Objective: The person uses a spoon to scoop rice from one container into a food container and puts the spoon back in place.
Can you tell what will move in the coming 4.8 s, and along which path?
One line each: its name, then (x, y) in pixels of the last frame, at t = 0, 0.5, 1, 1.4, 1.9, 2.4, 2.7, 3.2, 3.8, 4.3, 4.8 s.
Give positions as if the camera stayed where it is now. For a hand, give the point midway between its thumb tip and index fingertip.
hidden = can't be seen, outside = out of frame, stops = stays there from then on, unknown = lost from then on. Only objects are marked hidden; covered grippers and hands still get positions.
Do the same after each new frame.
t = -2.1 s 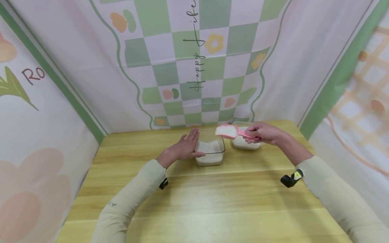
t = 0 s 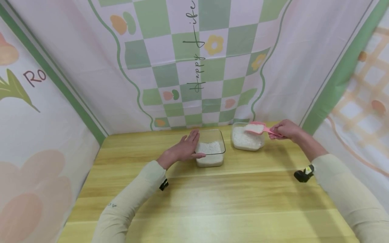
pink plastic scoop: (260, 129) (260, 128) (262, 128) (263, 128) (264, 130) (264, 131) (255, 127) (224, 134) (204, 142) (206, 148) (208, 149)
right hand: (279, 132) (278, 132) (281, 131) (282, 132) (283, 134) (283, 133) (274, 130) (246, 135) (222, 140) (222, 145) (224, 147)

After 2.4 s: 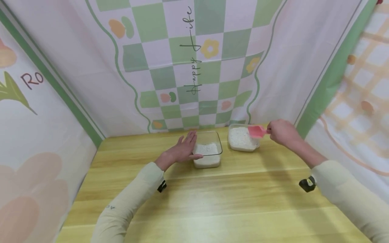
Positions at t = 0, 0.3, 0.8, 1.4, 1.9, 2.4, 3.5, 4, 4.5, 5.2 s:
pink plastic scoop: (259, 132) (250, 128) (221, 135) (201, 143) (203, 149) (205, 150) (208, 148) (209, 144) (212, 141) (219, 138)
right hand: (277, 133) (269, 131) (242, 136) (219, 141) (218, 146) (221, 148) (226, 146) (229, 144) (232, 142) (241, 140)

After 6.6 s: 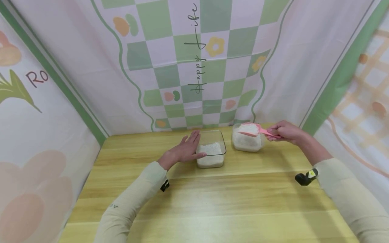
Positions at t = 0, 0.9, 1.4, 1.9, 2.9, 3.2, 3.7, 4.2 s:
pink plastic scoop: (253, 130) (256, 130) (256, 131) (255, 133) (263, 135) (266, 135) (264, 132) (234, 132)
right hand: (275, 133) (276, 131) (275, 132) (275, 133) (283, 135) (285, 136) (284, 133) (253, 131)

